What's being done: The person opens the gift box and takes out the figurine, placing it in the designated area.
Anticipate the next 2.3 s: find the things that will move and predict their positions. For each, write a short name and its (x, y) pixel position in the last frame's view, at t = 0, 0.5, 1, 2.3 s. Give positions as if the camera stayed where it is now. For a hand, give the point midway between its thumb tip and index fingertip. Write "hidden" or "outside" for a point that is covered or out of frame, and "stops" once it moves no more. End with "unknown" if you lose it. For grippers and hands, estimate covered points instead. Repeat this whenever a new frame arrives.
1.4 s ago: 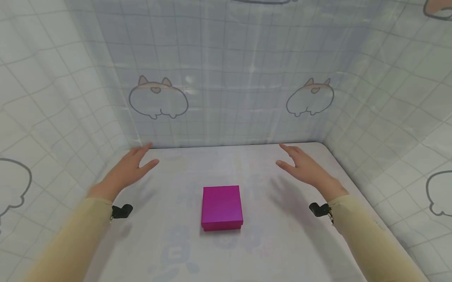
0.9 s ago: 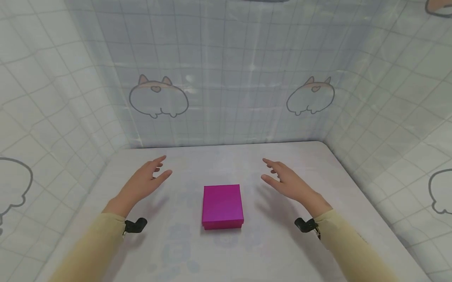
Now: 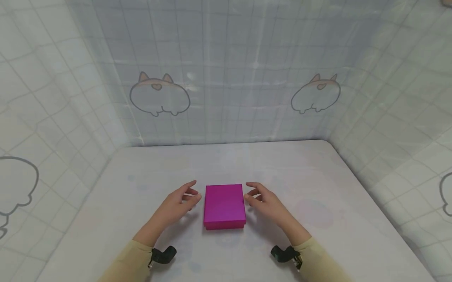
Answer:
magenta gift box lid: (225, 204) (224, 202) (224, 201) (221, 194)
left hand: (192, 190) (200, 196) (201, 197) (197, 189)

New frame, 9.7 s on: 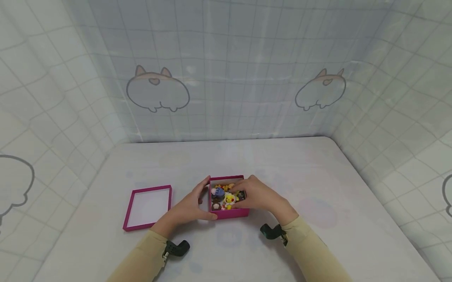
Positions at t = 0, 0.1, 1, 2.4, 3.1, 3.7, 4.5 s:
yellow Pikachu figurine: (230, 200) (230, 200) (229, 200) (231, 200) (230, 195) (228, 192) (228, 190)
right hand: (225, 202) (225, 202) (225, 200) (224, 202) (224, 197) (220, 195) (221, 194)

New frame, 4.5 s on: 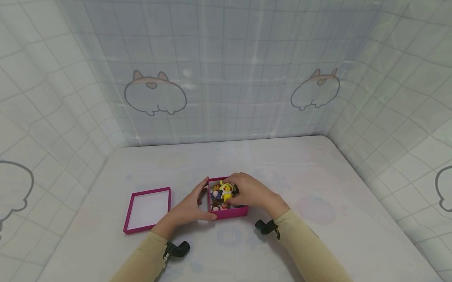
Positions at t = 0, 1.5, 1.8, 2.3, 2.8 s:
yellow Pikachu figurine: (227, 190) (268, 176) (277, 176) (294, 173) (298, 172)
right hand: (219, 194) (262, 178) (271, 178) (290, 175) (294, 172)

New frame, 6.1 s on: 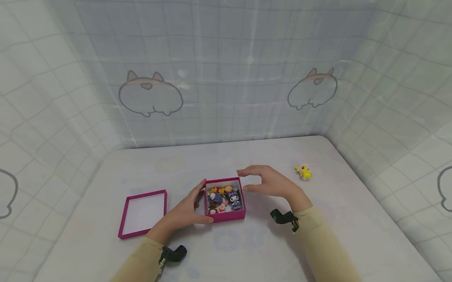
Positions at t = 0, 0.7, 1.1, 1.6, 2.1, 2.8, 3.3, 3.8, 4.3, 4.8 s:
small blue figurine with pink face: (217, 198) (217, 198) (217, 198) (216, 198) (218, 199) (219, 199) (221, 188) (232, 174) (244, 171) (263, 168)
right hand: (234, 183) (211, 196) (207, 201) (207, 201) (209, 204) (211, 205) (212, 191) (224, 178) (236, 174) (256, 170)

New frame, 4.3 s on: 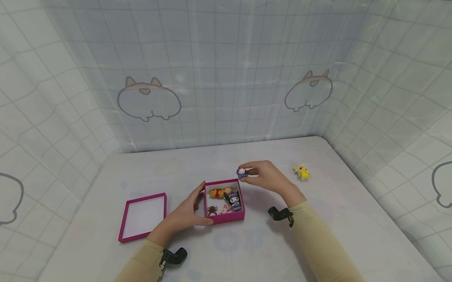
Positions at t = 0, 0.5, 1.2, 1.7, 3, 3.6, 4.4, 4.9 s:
small blue figurine with pink face: (242, 173) (262, 170) (282, 173) stops
right hand: (234, 176) (254, 172) (275, 173) (277, 173) (280, 174) (281, 174) (282, 172) (274, 170)

